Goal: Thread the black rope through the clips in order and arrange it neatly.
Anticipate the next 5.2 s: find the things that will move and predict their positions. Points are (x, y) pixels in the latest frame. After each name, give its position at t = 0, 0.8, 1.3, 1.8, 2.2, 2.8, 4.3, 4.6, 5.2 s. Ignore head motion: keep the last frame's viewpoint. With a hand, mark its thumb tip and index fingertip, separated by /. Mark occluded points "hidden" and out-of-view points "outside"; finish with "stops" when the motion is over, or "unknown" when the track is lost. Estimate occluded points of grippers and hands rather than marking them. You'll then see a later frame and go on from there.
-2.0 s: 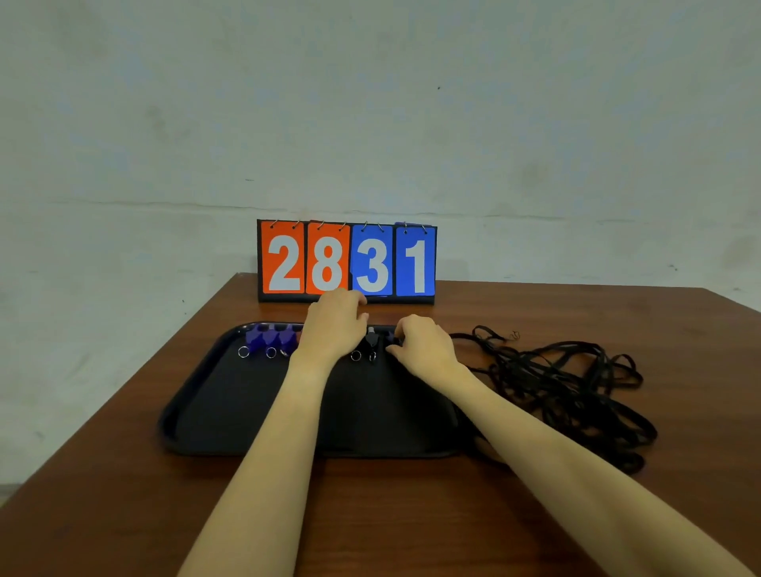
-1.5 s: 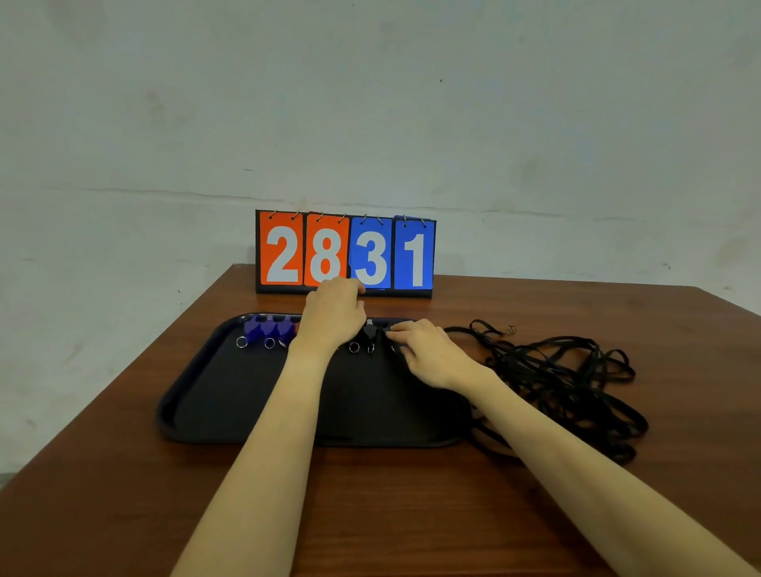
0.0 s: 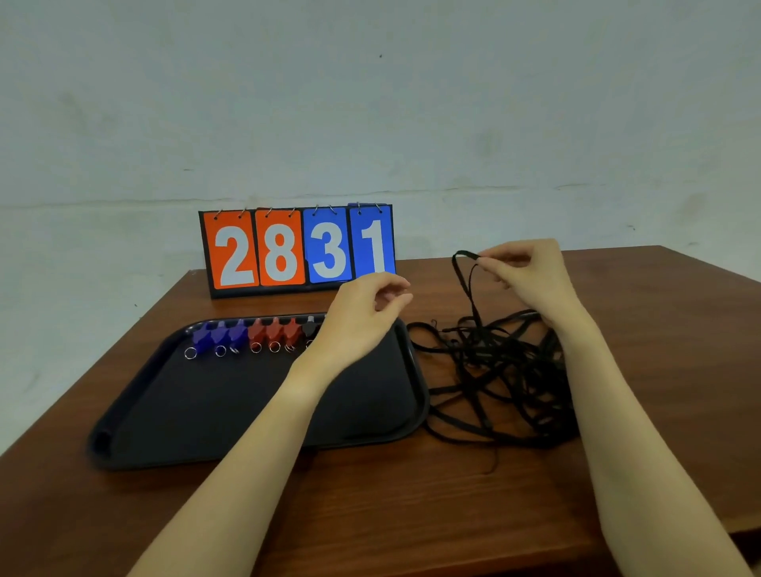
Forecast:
black lanyard rope: (474, 307) (456, 333) (457, 309) (408, 270) (357, 287) (273, 373) (322, 371) stops
left hand: (410, 291)/(410, 277) (427, 300)/(427, 290) (371, 262)/(367, 256) (258, 259)/(256, 258) (189, 260)/(189, 262) (153, 360)/(147, 356) (310, 336)/(310, 316) (328, 349)/(333, 329) (401, 338)/(400, 328)
right hand: (480, 259)/(479, 257) (431, 279)/(432, 267) (414, 286)/(410, 320) (473, 268)/(474, 292) (456, 277)/(454, 291) (406, 329)/(407, 333) (452, 347)/(449, 339) (488, 327)/(486, 333) (464, 342)/(482, 339)

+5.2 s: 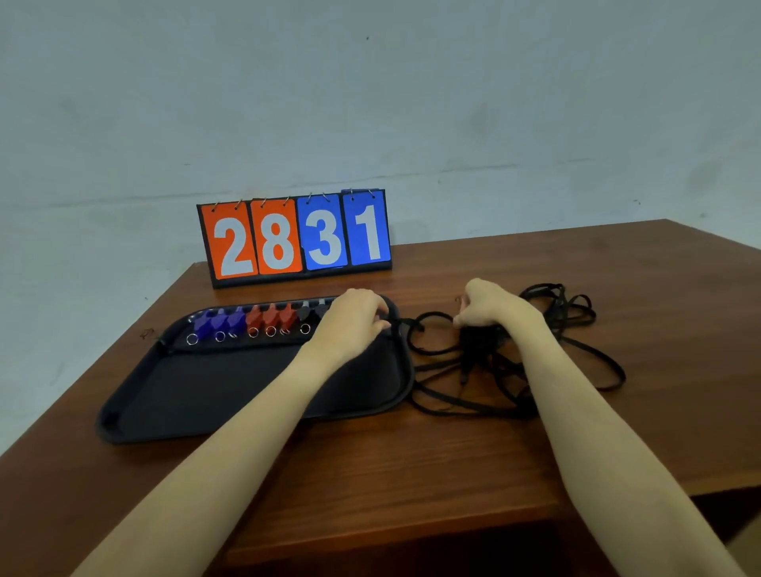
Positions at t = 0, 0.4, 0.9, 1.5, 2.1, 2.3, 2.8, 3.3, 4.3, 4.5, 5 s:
black lanyard rope: (446, 321) (463, 315) (441, 323) (436, 329) (431, 326) (446, 288) (380, 247) (319, 282) (282, 348) (280, 351) (276, 349)
left hand: (389, 319)/(389, 310) (386, 316)/(387, 314) (396, 300)/(398, 294) (410, 276)/(408, 270) (388, 273)/(399, 282) (340, 251)/(353, 257) (236, 240)/(241, 245) (171, 264)/(166, 264) (170, 347)/(158, 350) (170, 345)/(143, 343) (234, 325)/(228, 306)
right hand: (453, 322)/(469, 318) (499, 257)/(506, 272) (470, 251)/(468, 244) (422, 249)/(430, 243) (412, 273)/(421, 268) (426, 252)/(432, 253) (459, 243)/(487, 261) (427, 278)/(415, 282) (389, 314)/(395, 314) (385, 319)/(395, 314) (471, 297)/(489, 290)

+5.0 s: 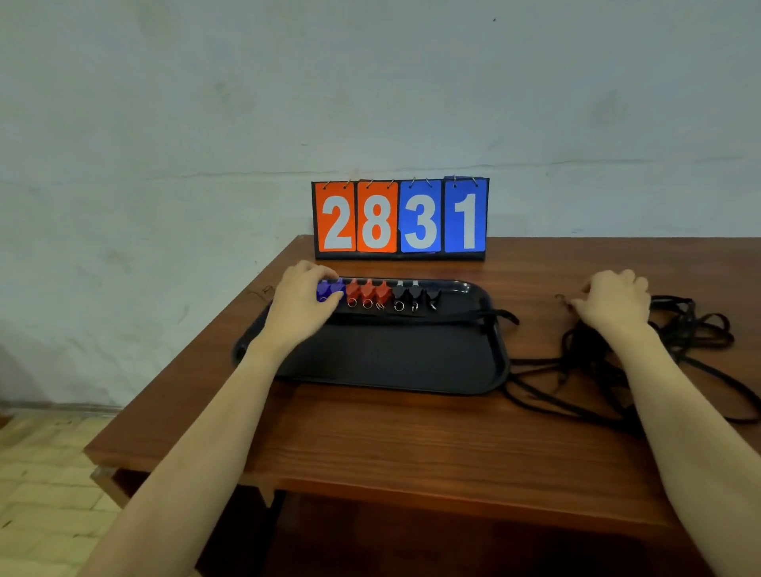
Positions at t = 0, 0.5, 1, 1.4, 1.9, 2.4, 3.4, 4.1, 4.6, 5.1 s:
black lanyard rope: (586, 321) (630, 298) (613, 295) (611, 303) (588, 298) (501, 230) (392, 305) (385, 319) (389, 326) (389, 326)
left hand: (339, 293)/(335, 275) (384, 280)/(386, 259) (489, 301)/(488, 277) (482, 295)/(484, 293) (478, 301)/(484, 300) (343, 223)/(347, 214) (284, 297)/(260, 296) (278, 303)/(260, 294) (408, 296)/(405, 282) (461, 336)/(466, 326)
right hand: (574, 299)/(595, 294) (598, 250)/(595, 249) (530, 290)/(535, 286) (518, 292)/(516, 290) (508, 290)/(505, 291) (584, 237)/(606, 269) (515, 291)/(508, 293) (493, 307)/(506, 309) (553, 351)/(558, 343) (568, 372)/(570, 371)

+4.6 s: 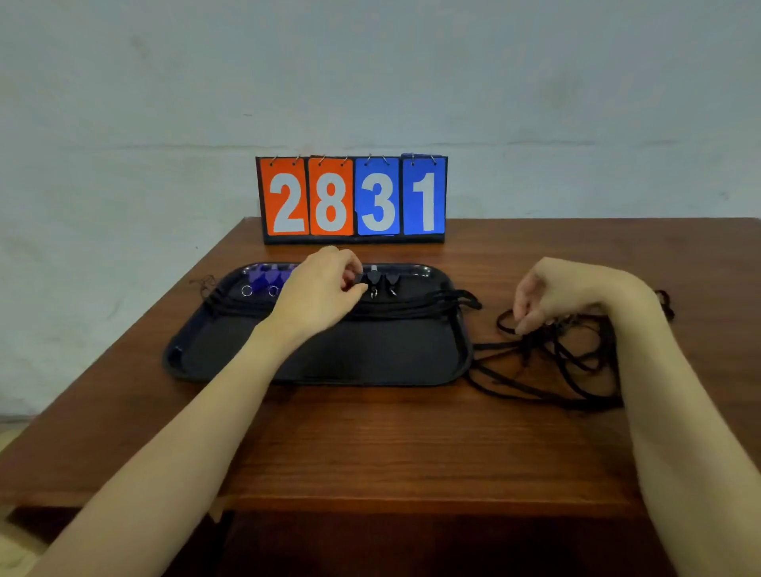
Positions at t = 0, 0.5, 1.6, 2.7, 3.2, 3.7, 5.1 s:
black lanyard rope: hidden (576, 356) (563, 340) (444, 281) (453, 289) (445, 283) (352, 273)
left hand: (366, 282)/(363, 267) (423, 324)/(428, 312) (424, 287)/(434, 303) (264, 219)/(261, 225) (273, 229)/(262, 246) (255, 229)/(247, 248) (203, 229)/(197, 233)
right hand: (515, 334)/(519, 326) (529, 355)/(531, 353) (482, 284)/(483, 303) (545, 261)/(564, 312) (587, 272)/(572, 296) (588, 278)/(573, 270) (499, 298)/(500, 302)

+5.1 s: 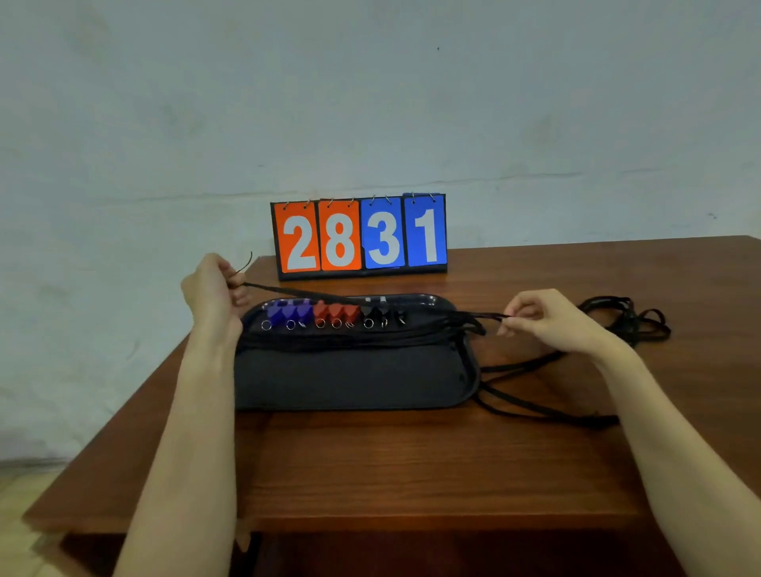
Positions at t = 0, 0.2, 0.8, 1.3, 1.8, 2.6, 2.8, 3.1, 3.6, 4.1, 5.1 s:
black lanyard rope: (371, 307) (360, 312) (356, 344) (357, 347) (357, 355) (357, 355) (357, 355) (357, 355) (357, 355) (357, 355) hidden
black lanyard rope: (529, 412) (529, 412) (529, 412) (529, 412) (529, 412) (527, 408) (531, 411) (531, 405) (521, 409) (542, 380) (358, 331)
left hand: (232, 272)/(227, 275) (227, 293)/(233, 290) (234, 324)/(214, 319) (243, 324)/(228, 317) (333, 290)/(332, 287) (415, 335)/(421, 327) (415, 336)/(422, 330) (425, 340)/(433, 332) (446, 325)/(447, 279) (410, 301)/(416, 300) (244, 308)/(230, 301)
right hand: (502, 322)/(503, 326) (486, 326)/(485, 325) (471, 318)/(474, 316) (467, 323)/(469, 322) (521, 325)/(531, 332) (550, 347)/(570, 344) (563, 331)/(572, 337) (559, 278)/(557, 277) (506, 316)/(499, 315) (492, 305)/(479, 311) (477, 312)/(478, 315)

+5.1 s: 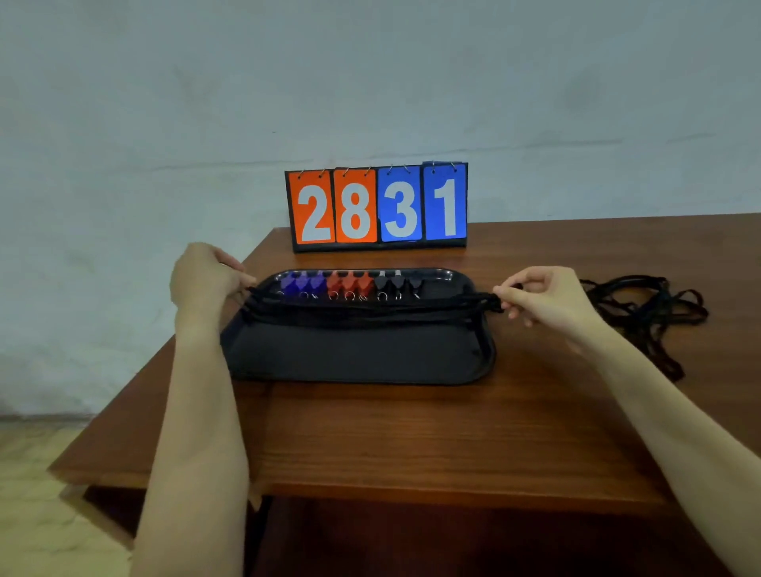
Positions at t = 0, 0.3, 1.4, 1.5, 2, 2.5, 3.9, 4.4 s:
black lanyard rope: (371, 305) (368, 320) stops
black lanyard rope: hidden hidden hidden (561, 305) (564, 309) (565, 310) (553, 322) (543, 301)
left hand: (256, 278)/(242, 270) (258, 301)/(236, 291) (339, 268)/(329, 258) (370, 276)/(364, 264) (400, 293)/(402, 274) (420, 302)/(425, 284) (475, 290)/(487, 288) (435, 260)/(447, 258)
right hand: (496, 288)/(497, 291) (481, 300)/(488, 304) (552, 270)/(555, 273) (572, 283)/(567, 279) (568, 297)/(563, 292) (567, 289)/(562, 295) (512, 283)/(492, 298) (521, 302)/(514, 308)

